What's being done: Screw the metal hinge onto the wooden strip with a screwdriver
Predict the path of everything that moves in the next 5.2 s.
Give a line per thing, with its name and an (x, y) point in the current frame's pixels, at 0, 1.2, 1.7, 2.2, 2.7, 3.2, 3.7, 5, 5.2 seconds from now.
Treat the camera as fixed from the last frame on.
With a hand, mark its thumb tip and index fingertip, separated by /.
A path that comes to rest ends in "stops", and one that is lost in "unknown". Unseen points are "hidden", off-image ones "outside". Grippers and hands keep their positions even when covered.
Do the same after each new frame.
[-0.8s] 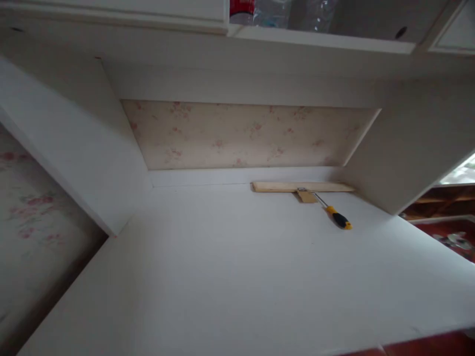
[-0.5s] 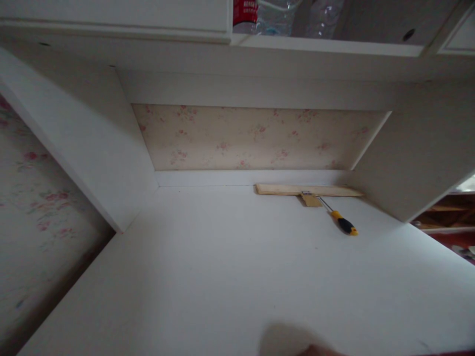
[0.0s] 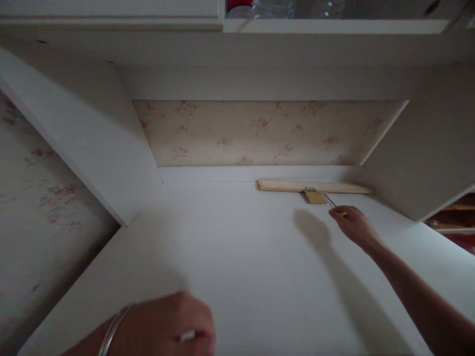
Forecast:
yellow and black screwdriver: (340, 212) (351, 209) (365, 212) (381, 215) (346, 217) (302, 224) (259, 208) (243, 213) (243, 214)
wooden strip with hinged block: (312, 187) (308, 182) (305, 185) (278, 194) (252, 225) (250, 228) stops
left hand: (210, 355)/outside (282, 190)/(276, 181) (283, 195)/(271, 188) (246, 206)/(239, 197) (211, 241)/(209, 223) (208, 243)/(208, 224) (237, 245)/(236, 241) (240, 248)/(240, 249) (241, 248)/(240, 248)
right hand: (330, 212)/(332, 213) (356, 211)/(356, 215) (378, 218)/(378, 221) (391, 222)/(389, 225) (377, 227)/(372, 231) (327, 212)/(321, 206) (263, 193)/(268, 182) (238, 185)/(246, 191) (237, 187)/(245, 193)

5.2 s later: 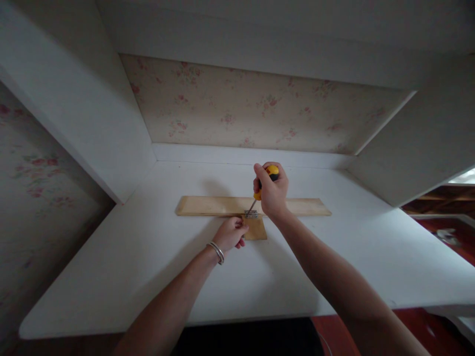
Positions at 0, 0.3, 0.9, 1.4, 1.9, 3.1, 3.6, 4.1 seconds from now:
right hand: (259, 165)/(264, 172) (260, 177)/(266, 183) (241, 175)/(253, 179) (245, 189)/(258, 180) (248, 191)/(254, 175) (252, 182)/(253, 168) (246, 176)/(256, 166) (254, 180)/(258, 173)

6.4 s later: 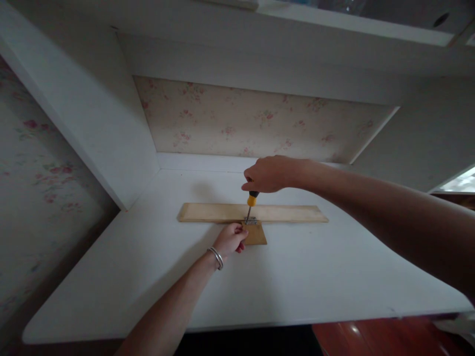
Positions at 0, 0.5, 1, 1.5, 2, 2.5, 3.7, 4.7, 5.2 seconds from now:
right hand: (245, 190)/(251, 184) (246, 192)/(245, 186) (246, 188)/(251, 187) (247, 193)/(243, 185) (244, 187)/(244, 183) (249, 191)/(238, 183) (242, 189)/(240, 182) (248, 189)/(245, 185) (245, 188)/(246, 180)

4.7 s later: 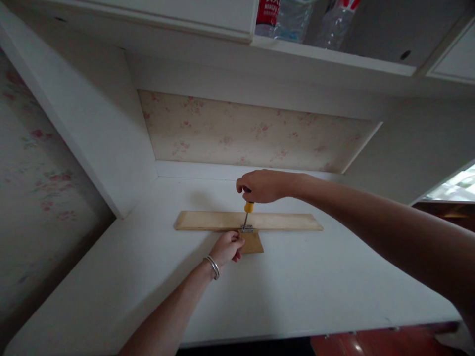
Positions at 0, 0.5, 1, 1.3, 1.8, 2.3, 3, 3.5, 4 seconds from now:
left hand: (245, 239)/(243, 241) (244, 240)/(243, 241) (245, 239)/(243, 242) (244, 238)/(242, 241) (244, 238)/(240, 234) stops
right hand: (244, 197)/(242, 194) (241, 197)/(242, 189) (246, 196)/(242, 190) (245, 194)/(242, 188) (245, 201)/(241, 195) (241, 195)/(243, 190) (242, 197)/(238, 185) stops

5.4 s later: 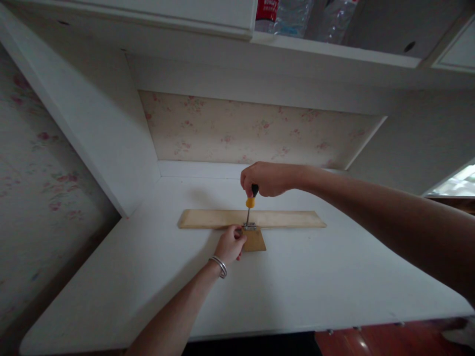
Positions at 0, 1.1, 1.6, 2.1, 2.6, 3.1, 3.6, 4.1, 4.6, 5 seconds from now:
yellow and black screwdriver: (251, 201) (259, 202) (281, 211) (286, 210) (287, 211) (291, 211) (290, 211) (281, 205) (261, 200) (259, 198)
left hand: (245, 236)/(242, 230) (245, 233)/(244, 227) (247, 230)/(252, 229) (252, 227)/(249, 230) (258, 228)/(254, 228) (249, 227)/(250, 231) (256, 225)/(247, 227) (219, 203)/(212, 209) (177, 192)/(170, 196) (180, 194)/(173, 198)
right hand: (261, 188)/(251, 199) (264, 194)/(260, 189) (289, 202)/(285, 198) (295, 205)/(289, 198) (295, 204)/(290, 199) (300, 205)/(295, 199) (298, 204)/(293, 199) (290, 193)/(285, 189) (265, 187)/(262, 185) (263, 185)/(260, 183)

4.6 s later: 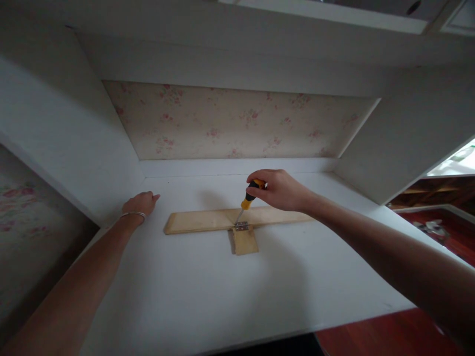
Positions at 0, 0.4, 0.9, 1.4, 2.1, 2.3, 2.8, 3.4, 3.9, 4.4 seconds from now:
yellow and black screwdriver: (246, 203) (245, 201) (244, 200) (233, 201) (238, 196) (237, 196) (245, 200) (243, 198) stops
left hand: (159, 196)/(152, 201) (163, 198)/(156, 202) (161, 194)/(158, 198) (230, 207)/(231, 191) (245, 191)/(239, 172) (245, 191)/(235, 166) (249, 192)/(248, 174) (246, 191)/(249, 170) (246, 189)/(247, 170) (245, 188)/(243, 173)
right hand: (251, 189)/(248, 185) (248, 186)/(246, 182) (245, 185)/(241, 181) (229, 190)/(219, 186) (279, 204)/(277, 201) (278, 208)/(275, 204) (279, 208)/(276, 206) (278, 209)/(276, 209) stops

